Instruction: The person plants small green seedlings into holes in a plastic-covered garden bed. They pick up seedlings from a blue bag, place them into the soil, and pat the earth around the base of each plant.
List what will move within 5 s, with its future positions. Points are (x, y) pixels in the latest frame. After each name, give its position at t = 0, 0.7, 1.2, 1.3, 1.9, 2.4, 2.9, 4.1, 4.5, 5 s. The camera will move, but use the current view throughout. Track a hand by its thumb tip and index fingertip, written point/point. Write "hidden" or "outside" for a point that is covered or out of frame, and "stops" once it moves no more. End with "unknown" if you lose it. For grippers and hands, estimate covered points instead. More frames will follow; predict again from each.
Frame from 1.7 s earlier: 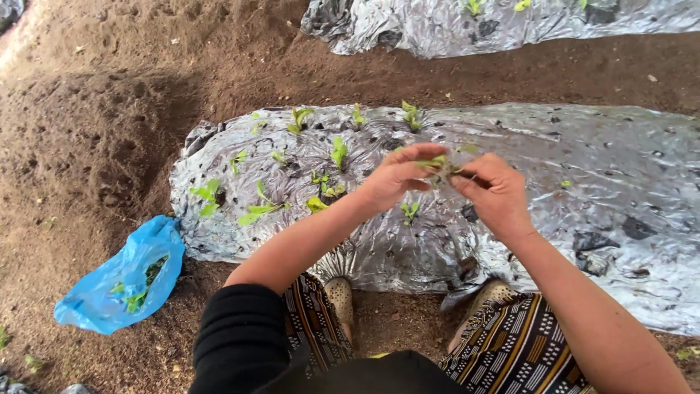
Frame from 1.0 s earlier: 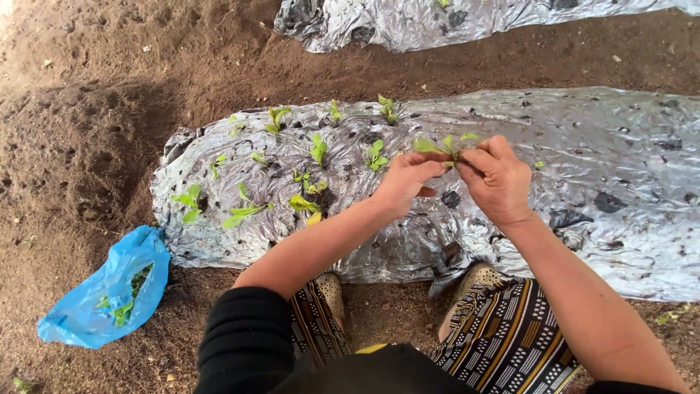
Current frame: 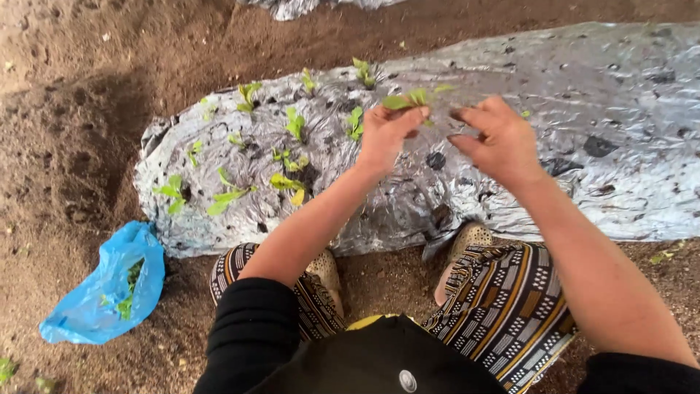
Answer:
green seedling with several oval leaves: (417, 101) (438, 147) (440, 154) (441, 156) (438, 158) (436, 158) (438, 157) (438, 158) (442, 161) (449, 160)
left hand: (431, 110)/(425, 107) (447, 152)/(442, 152) (442, 159)/(438, 158) (442, 160)/(439, 160) (440, 164)/(436, 162) (438, 164)/(435, 164) (439, 161)/(431, 162) (439, 161)/(434, 160) (443, 162)/(438, 163) (448, 163)/(441, 166)
right hand: (453, 135)/(456, 116) (452, 175)/(459, 166) (453, 174)/(464, 164) (453, 172)/(464, 164) (454, 174)/(467, 161) (463, 168)/(468, 160) (463, 175)/(457, 173) (455, 174)/(460, 174) (460, 176)/(460, 171) (466, 175)/(464, 167)

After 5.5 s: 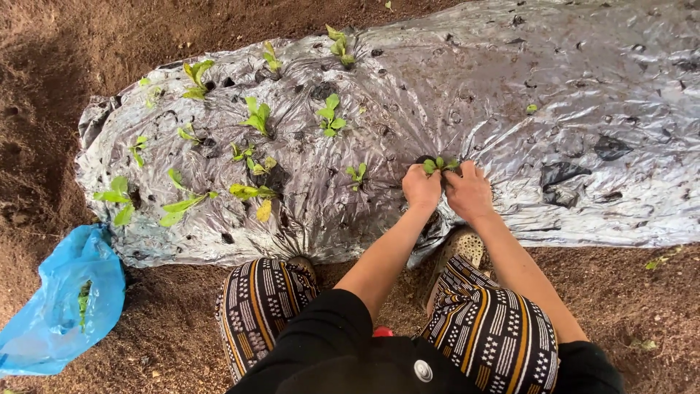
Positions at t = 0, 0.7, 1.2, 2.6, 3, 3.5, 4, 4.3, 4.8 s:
left hand: (434, 172)/(424, 169) (437, 173)/(430, 172) (436, 173)/(429, 173) (434, 176)/(430, 178) (439, 174)/(432, 172) (436, 174)/(427, 170) (414, 139)/(412, 129) (268, 128)/(269, 120) (221, 174)/(240, 163)
right hand: (448, 185)/(448, 178) (441, 184)/(447, 184) (443, 190)/(446, 179) (450, 190)/(448, 179) (442, 191)/(445, 185) (452, 193)/(452, 182) (471, 175)/(470, 169) (508, 126)/(519, 127) (351, 344)/(335, 281)

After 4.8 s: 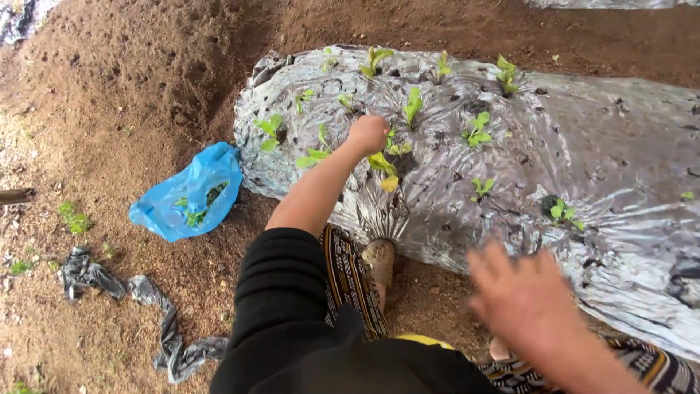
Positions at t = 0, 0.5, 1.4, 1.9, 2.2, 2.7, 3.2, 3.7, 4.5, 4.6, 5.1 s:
small thin green seedling: (390, 137) (390, 137) (448, 116) (506, 145) (519, 150) (547, 145) (550, 143) (536, 98) (545, 139) (545, 139) (534, 142)
left hand: (374, 136)/(388, 134) (378, 133)/(381, 133) (443, 121)/(449, 122) (495, 145)/(502, 150) (508, 150)/(518, 156) (544, 163)/(543, 154) (564, 156)/(555, 153) (543, 119)/(542, 117) (543, 144)/(538, 142) (544, 144)/(537, 142) (530, 147)/(530, 147)
right hand: (464, 306)/(467, 249) (484, 306)/(473, 267) (514, 208)/(516, 183) (524, 178)/(523, 159) (530, 173)/(534, 163) (558, 163)/(563, 159) (559, 164)/(565, 170) (590, 151)/(606, 142) (559, 168)/(565, 162) (552, 165)/(559, 160) (546, 159)/(561, 155)

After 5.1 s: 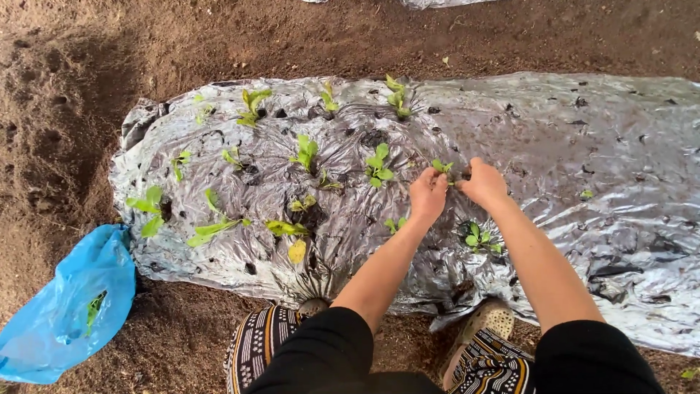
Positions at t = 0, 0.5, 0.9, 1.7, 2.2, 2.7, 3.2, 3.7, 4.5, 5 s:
right hand: (456, 185)/(470, 177) (456, 184)/(468, 175) (452, 185)/(468, 170) (464, 181)/(468, 174) (458, 180)/(468, 173) (455, 182)/(471, 174) (458, 180)/(469, 174) (464, 187)/(463, 178) (458, 192)/(458, 188) (468, 192)/(457, 183)

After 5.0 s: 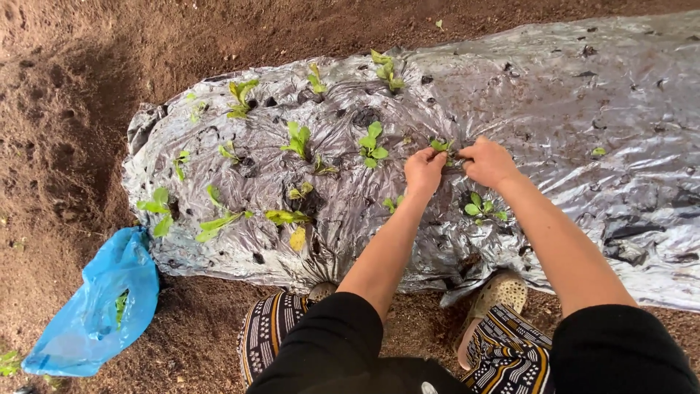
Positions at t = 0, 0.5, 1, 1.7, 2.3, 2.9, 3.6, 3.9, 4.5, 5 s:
left hand: (442, 154)/(436, 152) (444, 154)/(440, 153) (445, 150)/(442, 149) (447, 152)/(443, 152) (446, 152)/(443, 153) (445, 153)/(444, 154) (445, 153)/(442, 155) (444, 151)/(443, 153) (465, 147)/(465, 127) (283, 170)/(283, 181)
right hand: (467, 163)/(455, 155) (464, 163)/(458, 155) (470, 167)/(459, 156) (455, 165)/(458, 160) (458, 166)/(459, 163) (461, 165)/(456, 160) (463, 171)/(463, 164) (461, 162)/(464, 157) (472, 153)/(477, 149) (558, 146)/(570, 150)

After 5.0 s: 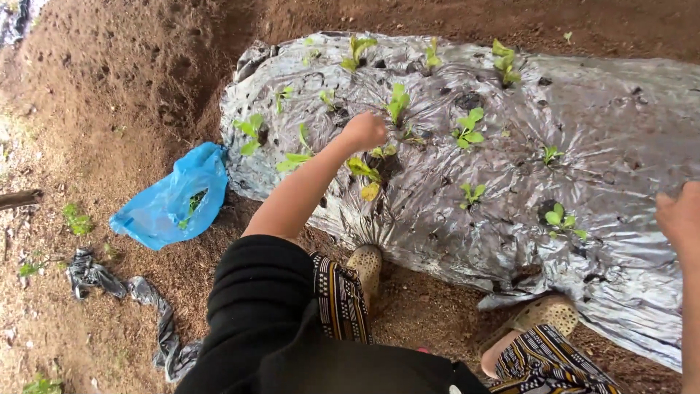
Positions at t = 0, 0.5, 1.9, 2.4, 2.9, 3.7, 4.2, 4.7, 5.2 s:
small yellow-green seedling: (383, 152) (383, 152) (541, 169) (537, 183) (572, 185) (622, 212) (644, 246) (641, 248) (651, 248)
left hand: (378, 132)/(375, 142) (378, 151)/(386, 156) (519, 175)/(548, 153) (549, 184)/(558, 174) (579, 179)/(585, 174) (635, 200)/(634, 202) (651, 235)/(650, 235) (645, 238)/(647, 237) (650, 242)/(653, 240)
right hand: (661, 197)/(673, 205) (634, 190)/(651, 187) (551, 176)/(553, 170) (557, 185)/(564, 173) (601, 185)/(605, 178) (640, 240)/(650, 234) (647, 262)/(671, 256) (652, 265)/(680, 260) (656, 265)/(685, 259)

